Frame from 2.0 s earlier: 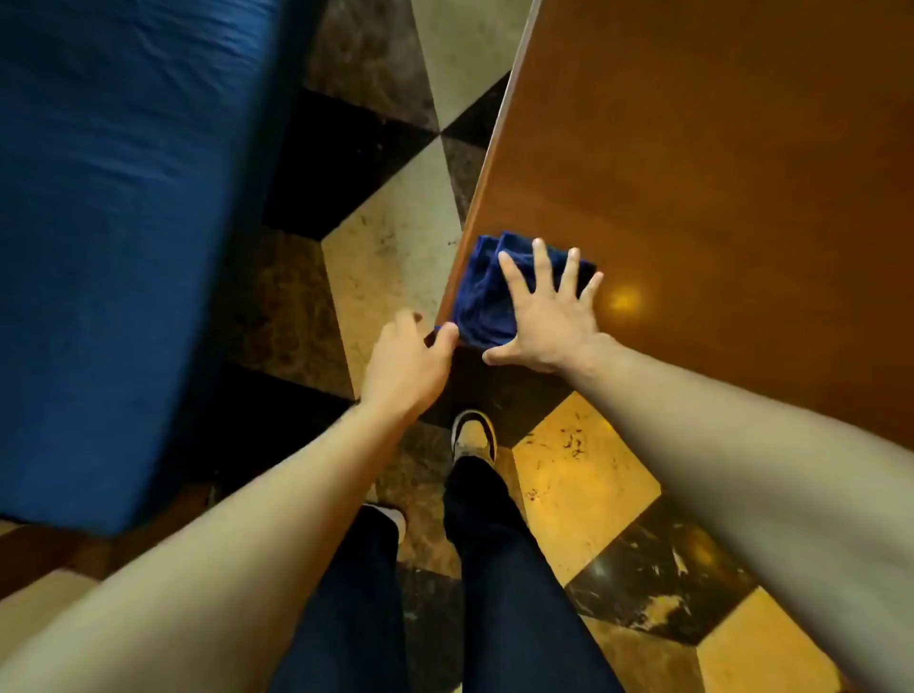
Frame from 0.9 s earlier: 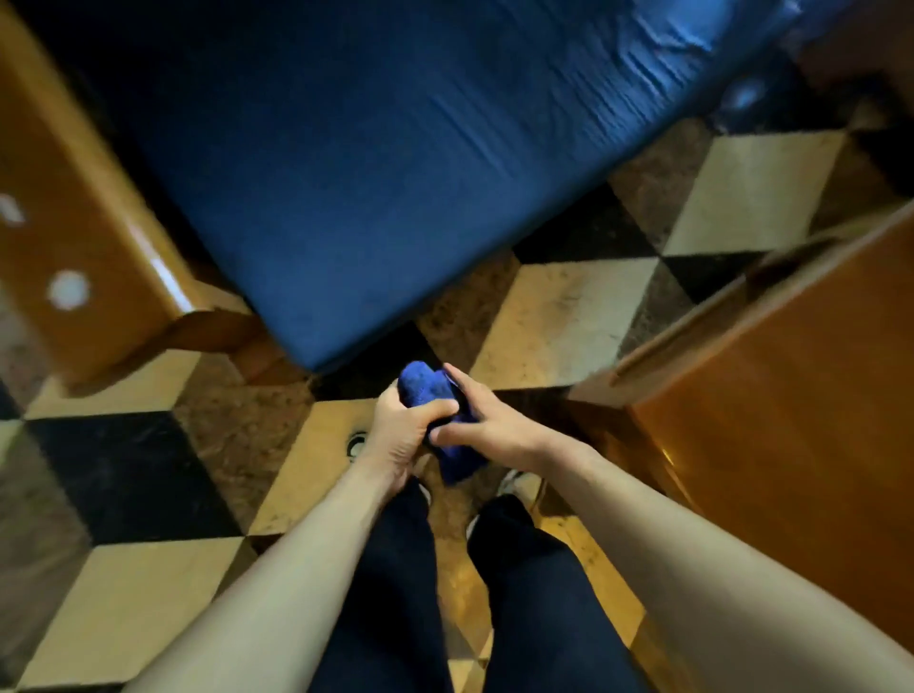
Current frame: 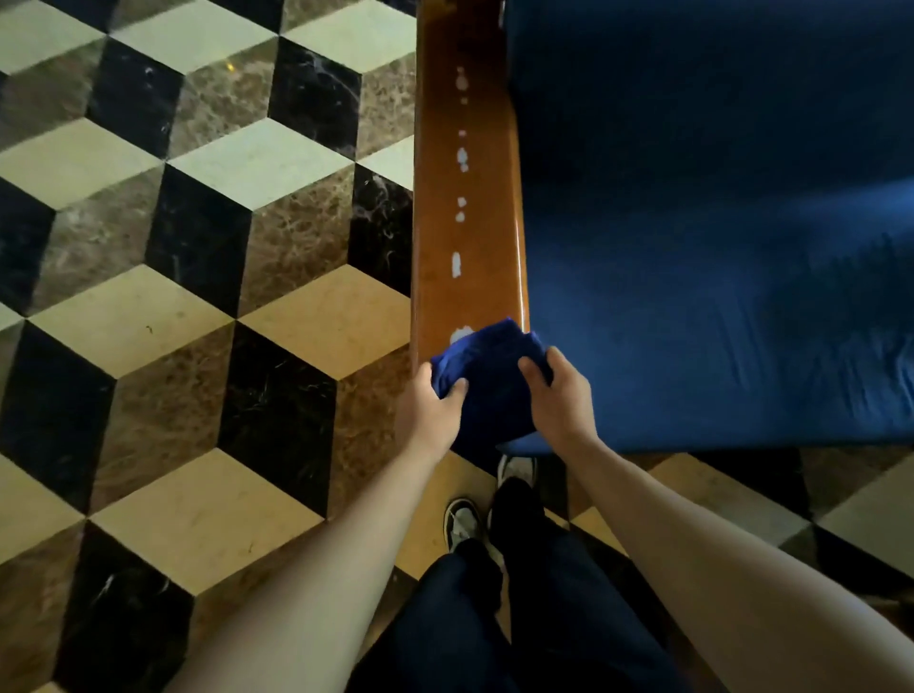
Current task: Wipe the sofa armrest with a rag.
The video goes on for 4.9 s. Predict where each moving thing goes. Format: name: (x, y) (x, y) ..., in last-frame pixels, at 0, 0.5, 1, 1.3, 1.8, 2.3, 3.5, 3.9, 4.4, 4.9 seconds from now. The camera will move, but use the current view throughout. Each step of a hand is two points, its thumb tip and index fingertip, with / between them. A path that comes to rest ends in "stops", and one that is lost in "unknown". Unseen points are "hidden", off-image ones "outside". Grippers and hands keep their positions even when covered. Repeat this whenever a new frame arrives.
dark blue rag: (488, 380) (483, 356) (442, 358) (441, 367) (430, 333) (482, 325) (441, 239) (470, 255) (438, 214) (441, 153)
left hand: (462, 377)/(453, 377) (453, 375)/(438, 376) (379, 329)/(386, 354) (387, 301)/(397, 330) (377, 297)/(390, 324) (402, 277)/(417, 300) (379, 243)/(405, 266) (419, 203)/(435, 230) (402, 188)/(420, 205) (395, 176)/(410, 197)
right hand: (525, 359)/(531, 379) (470, 382)/(489, 346) (405, 387)/(429, 336) (407, 388)/(418, 340) (407, 365)/(417, 320) (468, 320)/(511, 290) (409, 262)/(429, 221) (453, 249)/(503, 229) (404, 238)/(437, 193) (412, 178)/(437, 132)

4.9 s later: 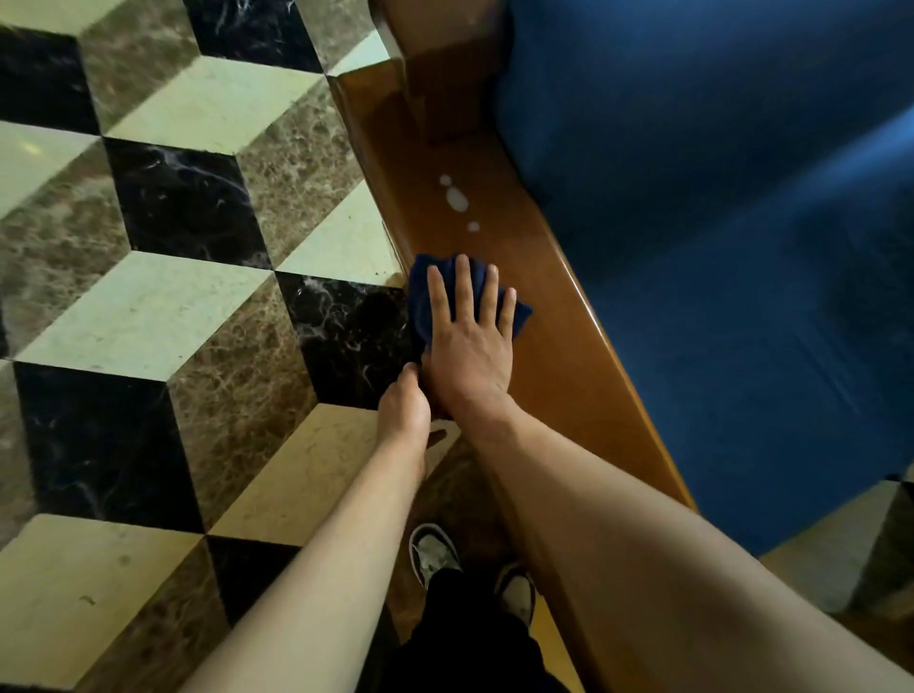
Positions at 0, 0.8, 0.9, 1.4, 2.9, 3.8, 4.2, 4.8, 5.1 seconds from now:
dark blue rag: (460, 303) (489, 226) (471, 230) (427, 199) (463, 227) (522, 413) (619, 669) outside outside
left hand: (411, 361)/(434, 370) (389, 244)/(420, 257) (372, 213)/(402, 227) (357, 151)/(379, 177) (404, 207)/(425, 221) (486, 437)/(496, 446) (577, 679)/(559, 622) outside outside
right hand: (429, 347)/(446, 276) (454, 224)/(514, 196) (435, 238)/(487, 204) (389, 222)/(434, 178) (452, 231)/(496, 194) (509, 462)/(549, 404) outside/(630, 660) outside outside

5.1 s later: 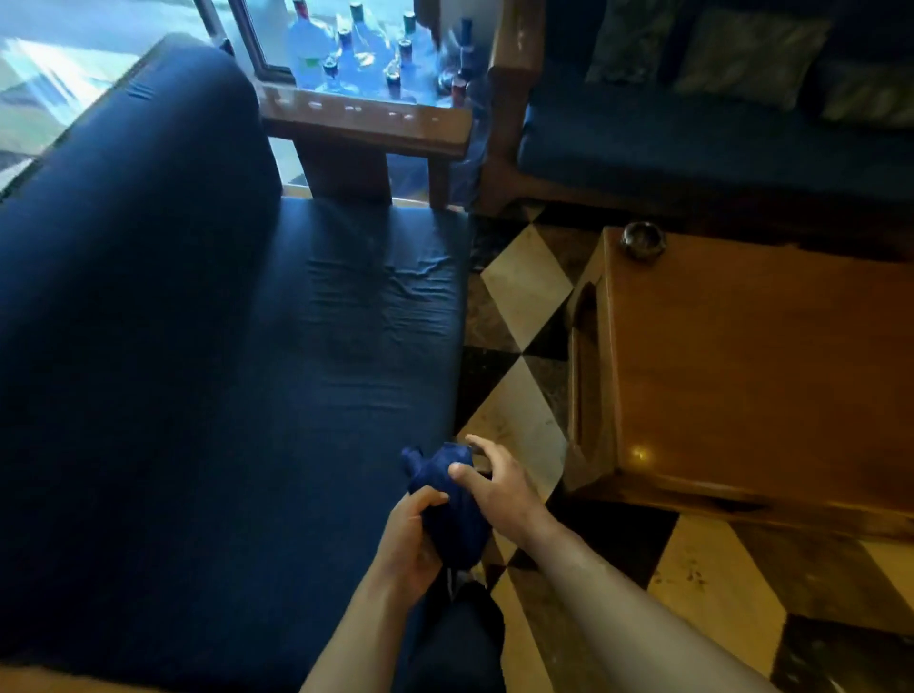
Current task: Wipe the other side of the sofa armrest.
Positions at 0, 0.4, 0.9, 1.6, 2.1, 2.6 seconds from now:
dark blue rag: (451, 496) (457, 297) (456, 152) (446, 135) (442, 129) (411, 123)
left hand: (451, 499)/(463, 484) (455, 302)/(453, 291) (450, 147)/(440, 151) (433, 143)/(424, 140) (411, 136)/(407, 141) (358, 120)/(354, 135)
right hand: (451, 467)/(463, 439) (477, 270)/(474, 269) (470, 143)/(471, 134) (454, 128)/(465, 121) (435, 115)/(448, 118) (400, 123)/(405, 112)

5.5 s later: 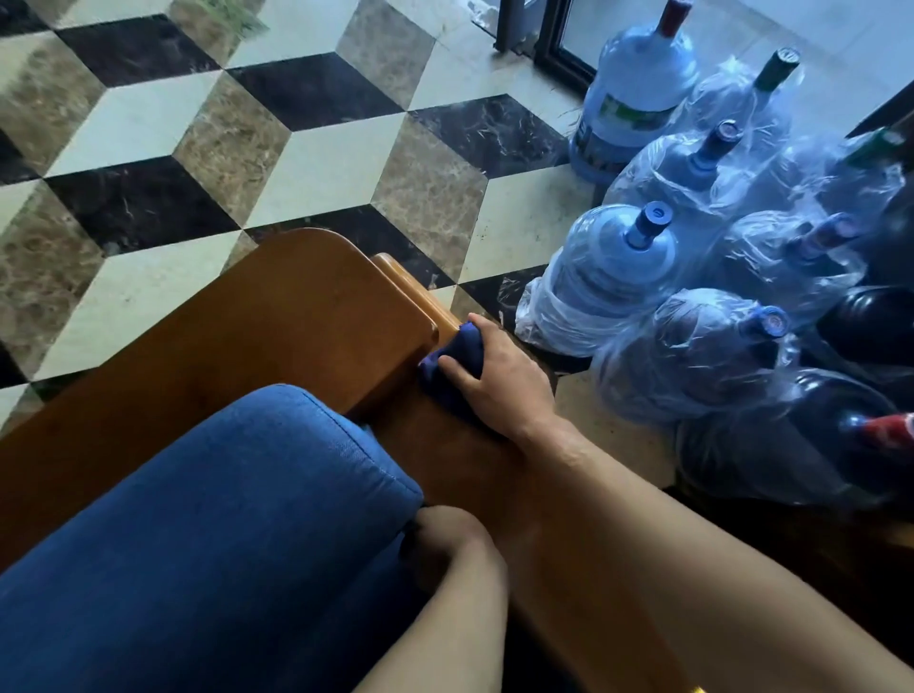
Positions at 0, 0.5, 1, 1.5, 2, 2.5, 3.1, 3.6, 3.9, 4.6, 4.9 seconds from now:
dark blue rag: (457, 366) (412, 274) (373, 236) (465, 453) (540, 575) (544, 580) outside outside outside outside outside
right hand: (443, 351)/(468, 310) (398, 324)/(396, 269) (373, 288)/(365, 246) (428, 492)/(427, 423) (526, 637)/(545, 556) (534, 599)/(541, 529) outside outside outside outside outside

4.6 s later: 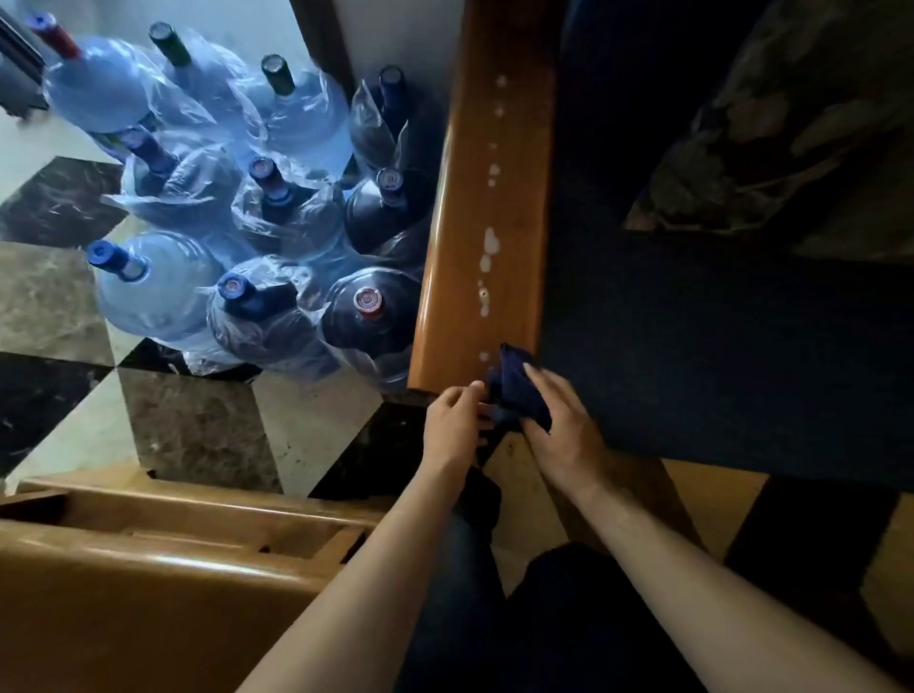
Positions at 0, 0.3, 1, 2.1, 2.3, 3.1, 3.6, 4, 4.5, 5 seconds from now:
dark blue rag: (517, 386) (501, 378) (510, 376) (421, 328) (420, 379) (469, 335) (535, 166) (466, 270) (497, 281) (473, 154)
left hand: (467, 381)/(479, 395) (392, 366)/(405, 380) (403, 345)/(418, 359) (358, 352)/(386, 355) (352, 354)/(382, 357) (392, 284)/(419, 300) (421, 257)/(432, 291) (375, 270)/(411, 291) (375, 257)/(415, 282) (386, 240)/(420, 271)
right hand: (521, 415)/(533, 365) (480, 416)/(491, 368) (507, 401)/(509, 366) (407, 358)/(407, 349) (410, 420)/(414, 410) (469, 361)/(450, 347) (525, 181)/(526, 166) (446, 292)/(439, 258) (496, 315)/(484, 276) (455, 187)/(454, 162)

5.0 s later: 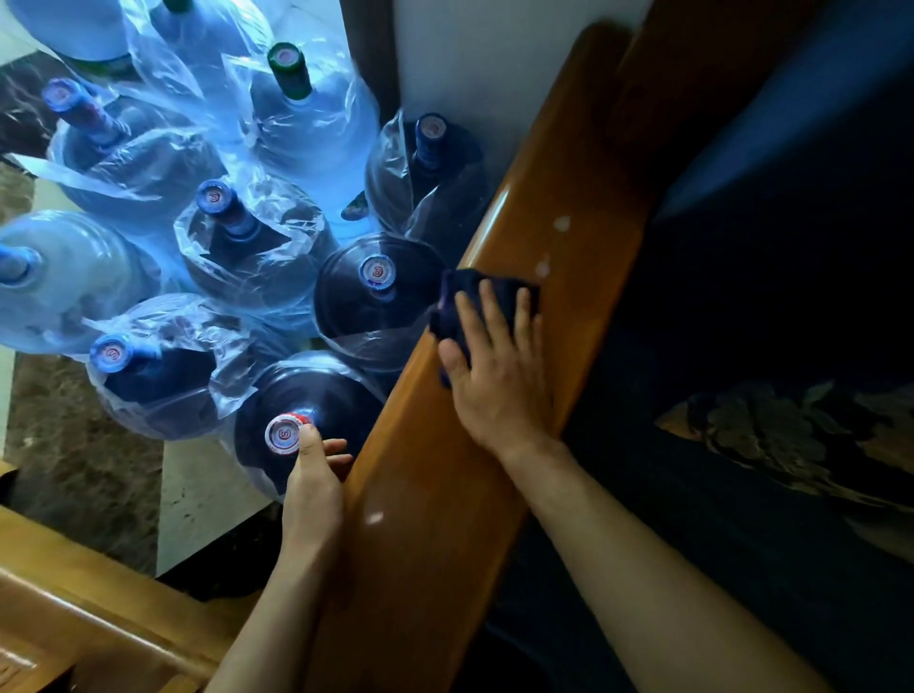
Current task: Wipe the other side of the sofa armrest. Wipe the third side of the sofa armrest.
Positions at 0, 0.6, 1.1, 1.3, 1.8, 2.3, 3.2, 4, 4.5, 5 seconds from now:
dark blue rag: (483, 317) (502, 348) (566, 158) (556, 126) (578, 46) (594, 175) (321, 538) (394, 653) outside outside
left hand: (303, 419)/(354, 445) (417, 308)/(432, 335) (437, 266)/(454, 301) (437, 272)/(450, 305) (441, 264)/(455, 298) (435, 253)/(450, 289) (223, 602)/(268, 610) (252, 649)/(275, 651) outside outside
right hand: (438, 360)/(453, 312) (486, 376)/(501, 326) (539, 179)/(568, 152) (524, 147)/(549, 113) (540, 90)/(574, 41) (577, 192)/(603, 157) (300, 609)/(303, 567) (382, 692)/(382, 650) outside outside

